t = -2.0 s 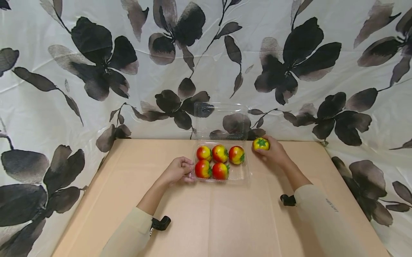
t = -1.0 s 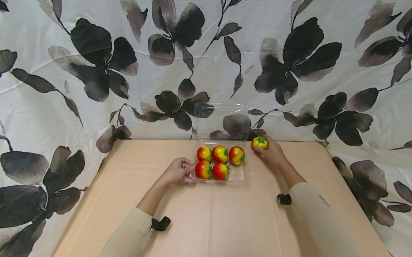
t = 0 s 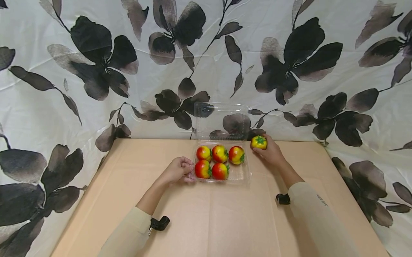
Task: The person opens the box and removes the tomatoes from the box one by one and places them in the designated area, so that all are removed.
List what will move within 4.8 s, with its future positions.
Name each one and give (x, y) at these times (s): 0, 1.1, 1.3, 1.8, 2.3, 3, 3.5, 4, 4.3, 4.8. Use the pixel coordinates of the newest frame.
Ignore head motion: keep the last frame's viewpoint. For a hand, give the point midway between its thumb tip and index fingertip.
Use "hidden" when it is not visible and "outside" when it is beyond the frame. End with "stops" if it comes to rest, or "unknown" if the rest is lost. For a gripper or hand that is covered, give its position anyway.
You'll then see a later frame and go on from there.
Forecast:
right hand: (259, 141) (258, 141) (258, 141) (260, 141) (263, 141) (257, 144) (246, 150) (237, 153) (234, 155) (230, 156)

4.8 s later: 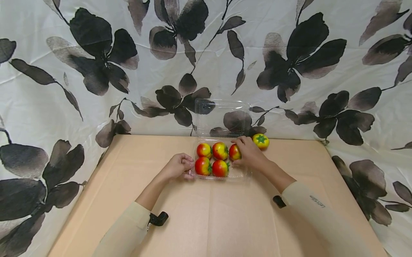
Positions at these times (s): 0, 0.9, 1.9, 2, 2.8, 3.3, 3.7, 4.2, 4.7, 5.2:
red and yellow tomato: (236, 152) (235, 152) (241, 149) (241, 149) (251, 151) (260, 150) (268, 149) (276, 147) (282, 146) (282, 145)
right hand: (231, 153) (230, 154) (234, 151) (236, 151) (246, 153) (257, 150) (265, 149) (273, 147) (280, 144) (282, 143)

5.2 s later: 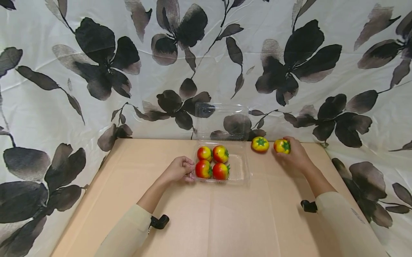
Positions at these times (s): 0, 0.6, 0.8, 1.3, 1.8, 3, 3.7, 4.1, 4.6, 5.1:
right hand: (282, 145) (282, 144) (281, 144) (279, 144) (279, 144) (280, 144) (281, 144) (281, 144) (271, 148) (255, 152)

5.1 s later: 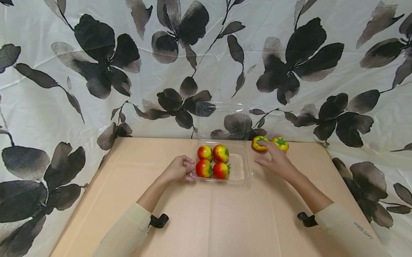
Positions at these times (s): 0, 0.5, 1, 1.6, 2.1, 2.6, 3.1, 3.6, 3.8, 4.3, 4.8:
red and yellow tomato: (221, 171) (221, 171) (221, 171) (221, 171) (220, 171) (220, 170) (222, 170) (226, 168) (230, 165) (243, 161) (259, 158)
right hand: (256, 152) (241, 161) (228, 167) (221, 169) (218, 171) (217, 172) (219, 171) (223, 168) (227, 166) (241, 163) (255, 160)

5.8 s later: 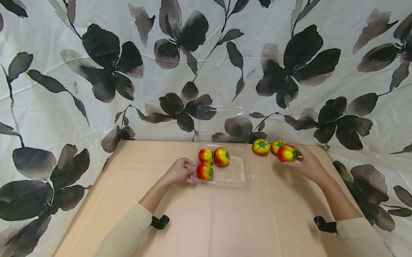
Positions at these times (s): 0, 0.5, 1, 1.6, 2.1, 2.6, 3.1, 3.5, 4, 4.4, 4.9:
red and yellow tomato: (287, 154) (295, 151) (300, 150) (301, 150) (301, 151) (300, 150) stops
right hand: (285, 153) (293, 151) (299, 150) (304, 150) (304, 151) (304, 149) (304, 149) (303, 148) (303, 147) (304, 148) (306, 150)

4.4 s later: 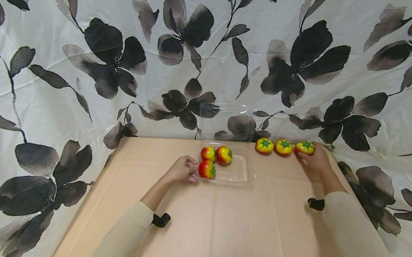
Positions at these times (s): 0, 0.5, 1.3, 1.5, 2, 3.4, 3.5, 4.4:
right hand: (309, 148) (311, 150) (310, 146) (306, 145) (292, 142) (236, 152) (234, 152) (221, 152)

